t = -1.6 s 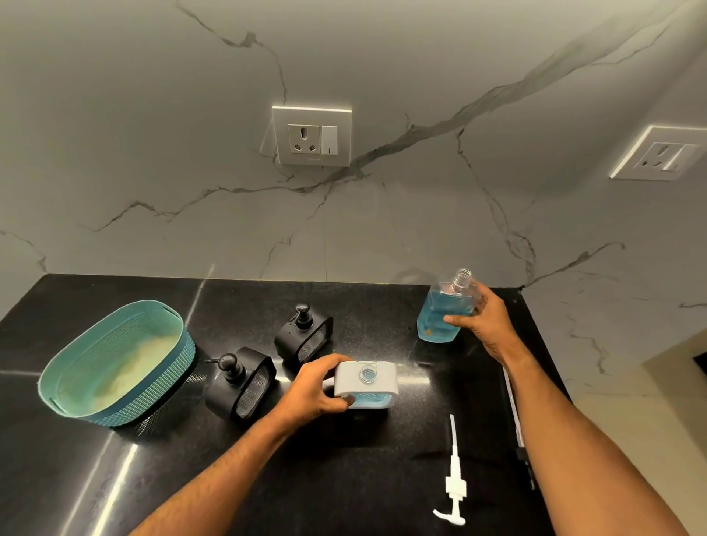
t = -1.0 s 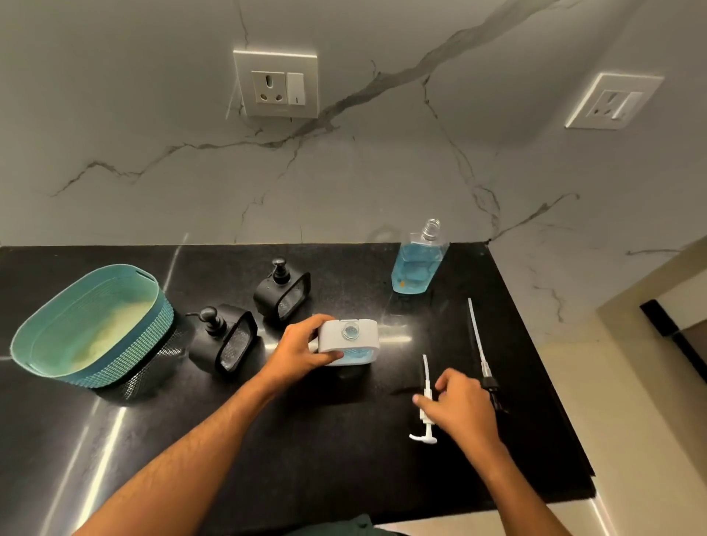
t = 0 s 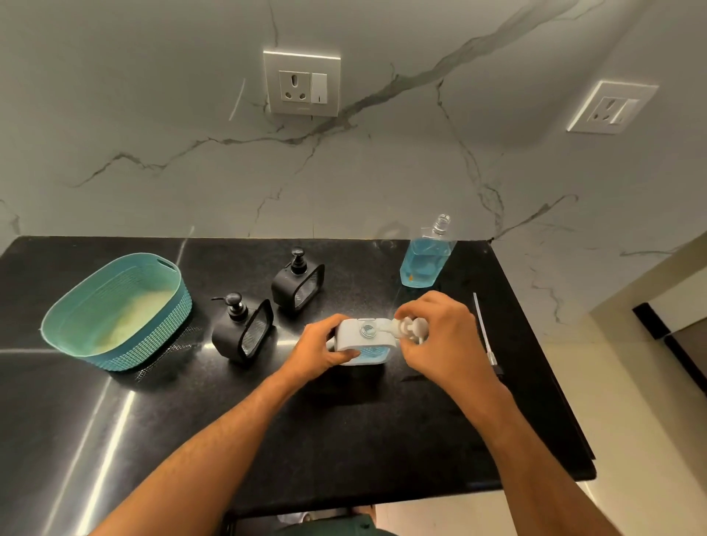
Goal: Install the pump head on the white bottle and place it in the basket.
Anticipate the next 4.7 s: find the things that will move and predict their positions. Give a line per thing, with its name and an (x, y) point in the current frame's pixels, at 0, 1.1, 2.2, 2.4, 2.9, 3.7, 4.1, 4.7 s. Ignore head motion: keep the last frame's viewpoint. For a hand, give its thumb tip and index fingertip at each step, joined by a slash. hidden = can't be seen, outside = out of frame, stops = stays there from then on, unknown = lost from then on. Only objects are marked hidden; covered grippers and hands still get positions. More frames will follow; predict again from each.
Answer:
white dispenser bottle: (366, 340) (363, 340) (359, 340) (358, 341) (359, 339) (292, 308) (134, 281) (92, 306)
white pump head: (409, 328) (369, 323) (369, 320) (370, 321) (370, 319) (292, 285) (107, 244) (64, 288)
left hand: (358, 354)/(357, 326) (360, 352)/(357, 327) (359, 353)/(356, 327) (360, 352)/(358, 327) (359, 353)/(356, 328) (271, 320)/(255, 269) (117, 302)/(56, 272) (107, 321)/(56, 298)
right hand: (398, 344)/(398, 318) (358, 340)/(399, 286) (356, 337)/(368, 316) (355, 330)/(377, 328) (349, 335)/(373, 321) (299, 332)/(303, 286) (113, 301)/(129, 261) (55, 330)/(93, 308)

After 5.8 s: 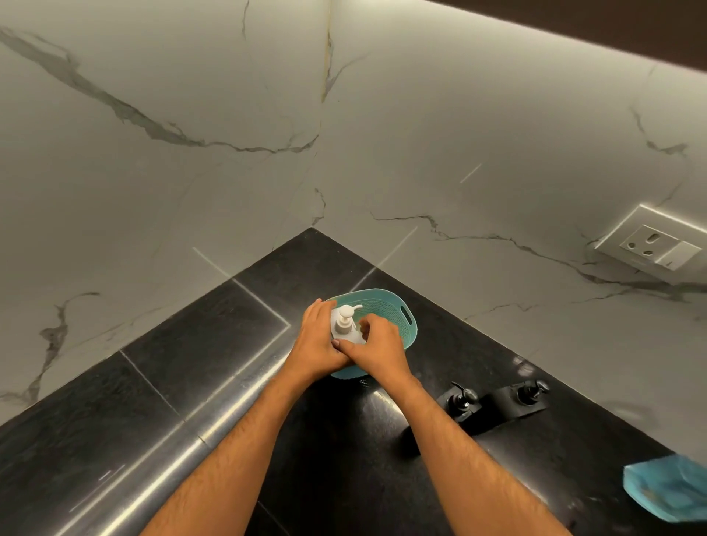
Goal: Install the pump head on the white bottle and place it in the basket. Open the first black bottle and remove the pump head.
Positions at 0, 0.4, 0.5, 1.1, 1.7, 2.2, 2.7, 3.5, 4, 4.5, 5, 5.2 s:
black dispenser bottle: (442, 416) (442, 416) (442, 416) (445, 414) (534, 511) outside outside outside (551, 533) stops
black pump head: (462, 399) (462, 399) (462, 399) (457, 394) (576, 504) outside outside outside outside outside outside outside
left hand: (357, 349)/(345, 311) (423, 400)/(394, 333) (444, 424)/(415, 352) (453, 442)/(443, 409) outside/(530, 519) outside outside outside/(552, 534) outside/(549, 524) outside/(545, 511) outside/(545, 518) outside/(544, 522)
right hand: (334, 341)/(358, 333) (429, 366)/(446, 340) (472, 389)/(486, 363) (470, 430)/(474, 393) (545, 502)/(587, 523) outside outside/(589, 516) outside/(592, 493) outside outside outside outside

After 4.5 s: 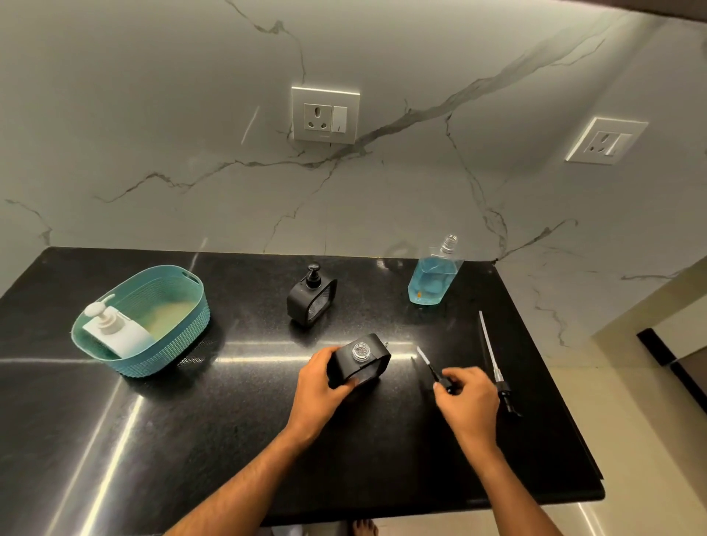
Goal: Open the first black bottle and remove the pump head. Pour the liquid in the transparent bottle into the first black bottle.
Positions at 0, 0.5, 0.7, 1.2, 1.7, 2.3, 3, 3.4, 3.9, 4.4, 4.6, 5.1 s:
transparent bottle of blue liquid: (434, 274) (434, 274) (434, 274) (434, 274) (434, 274) (437, 278) (439, 290) (420, 317) (436, 324) (443, 322) stops
black dispenser bottle: (360, 360) (360, 362) (359, 362) (350, 351) (348, 328) (355, 319) (364, 323) (364, 337) (357, 342) (359, 345) stops
black pump head: (445, 382) (433, 401) (432, 401) (448, 405) stops
left hand: (359, 380)/(350, 351) (361, 383)/(348, 355) (356, 388)/(348, 359) (364, 376)/(343, 357) (372, 350)/(344, 338) (377, 338)/(350, 325) (385, 340)/(351, 316) (389, 353)/(363, 326) (381, 364)/(351, 332) (385, 370)/(355, 335) stops
right hand: (436, 390)/(443, 375) (421, 407)/(433, 395) (418, 407)/(433, 392) (430, 358)/(450, 339) (441, 288)/(474, 259) (431, 284)/(445, 263) (422, 304)/(441, 275) (411, 335)/(433, 296) (409, 341)/(424, 300) (414, 343)/(424, 299) stops

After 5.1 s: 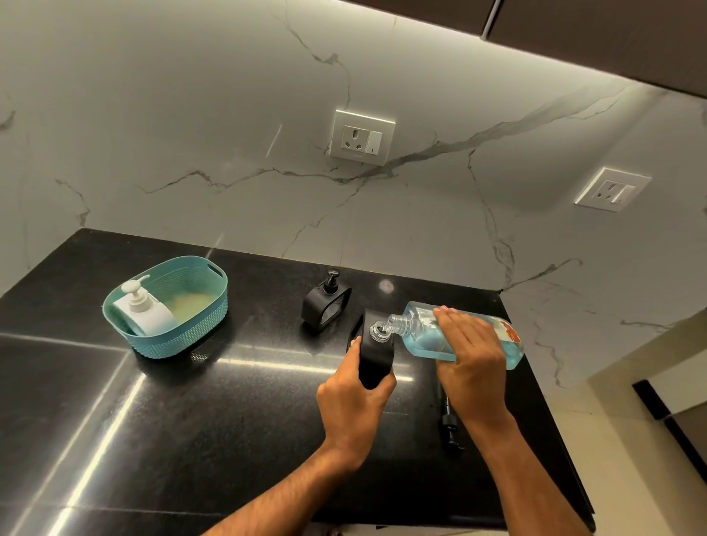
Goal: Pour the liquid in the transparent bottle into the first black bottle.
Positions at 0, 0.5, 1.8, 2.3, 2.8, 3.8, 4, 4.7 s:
transparent bottle of blue liquid: (458, 336) (459, 336) (457, 333) (455, 327) (454, 324) (456, 324) (455, 326) (447, 314)
left hand: (396, 375)/(371, 339) (396, 375)/(369, 341) (395, 374)/(368, 339) (393, 370)/(365, 336) (393, 367)/(365, 332) (394, 368)/(369, 334) (393, 366)/(373, 335) (387, 360)/(378, 331)
right hand: (428, 352)/(443, 311) (427, 353)/(444, 312) (426, 351)/(439, 309) (425, 348)/(437, 305) (425, 343)/(437, 301) (428, 345)/(439, 303) (426, 347)/(438, 305) (432, 323)/(457, 291)

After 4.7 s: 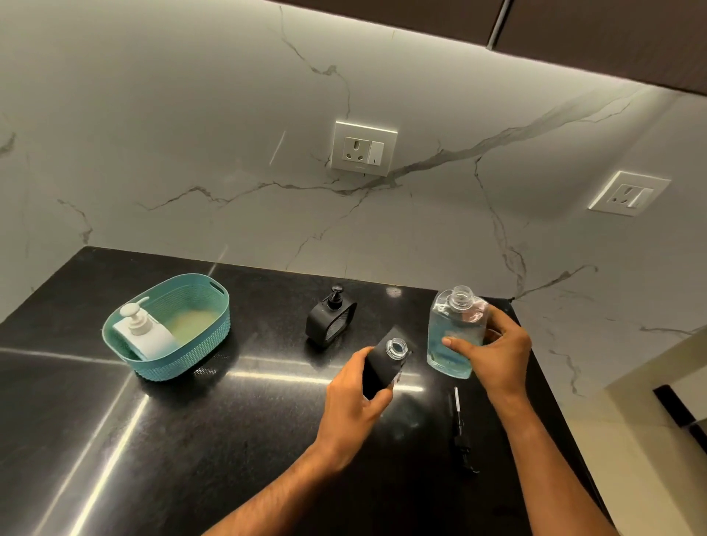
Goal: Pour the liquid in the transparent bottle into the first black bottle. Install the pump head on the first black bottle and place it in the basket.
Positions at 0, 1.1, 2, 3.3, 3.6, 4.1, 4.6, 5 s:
transparent bottle of blue liquid: (456, 334) (444, 301) stops
black dispenser bottle: (387, 361) (395, 350) (407, 373) (387, 402) (391, 411) (390, 410) (392, 410) (395, 407)
black pump head: (461, 442) (461, 442) (464, 424) (464, 393) (413, 390) (416, 388) stops
left hand: (394, 384)/(384, 353) (380, 357)/(381, 330) (395, 375)/(392, 349) (377, 413)/(374, 379) (389, 419)/(387, 383) (385, 417)/(383, 383) (387, 417)/(387, 383) (391, 415)/(389, 379)
right hand: (441, 342)/(466, 307) (445, 307)/(455, 282) (442, 426)/(462, 415) (436, 406)/(449, 384) (399, 399)/(395, 374) (396, 410)/(414, 343) (400, 407)/(435, 338) (400, 406)/(425, 340)

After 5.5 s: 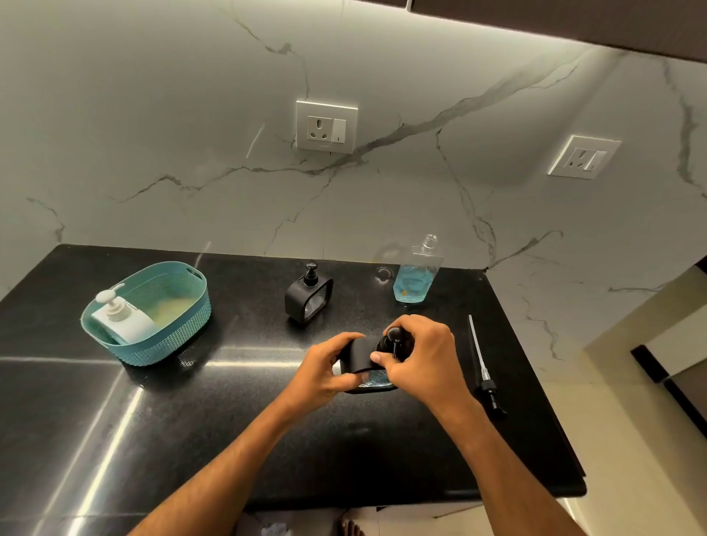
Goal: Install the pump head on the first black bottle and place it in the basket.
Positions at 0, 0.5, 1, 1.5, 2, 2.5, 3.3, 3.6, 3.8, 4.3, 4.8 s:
black dispenser bottle: (369, 364) (358, 354) (343, 340) (300, 323) (169, 267) (138, 272) (145, 299) (148, 300) (148, 300) (151, 303) (146, 300)
black pump head: (392, 339) (380, 332) (364, 316) (312, 298) (175, 240) (132, 253) (136, 285) (136, 283) (137, 284) (140, 284) (131, 278)
left hand: (367, 371)/(364, 340) (357, 364)/(355, 335) (346, 349)/(344, 319) (291, 327)/(285, 293) (137, 266)/(155, 232) (104, 264)/(140, 246) (119, 295)/(149, 278) (114, 293)/(147, 278) (118, 296)/(148, 280) (118, 299)/(147, 282) (122, 239)/(136, 227)
right hand: (372, 358)/(389, 340) (357, 344)/(382, 332) (346, 332)/(362, 317) (325, 336)/(317, 300) (180, 286)/(189, 258) (136, 291)/(151, 271) (150, 317)/(161, 304) (156, 314)/(159, 302) (157, 315)/(159, 302) (160, 313)/(163, 300) (182, 275)/(190, 255)

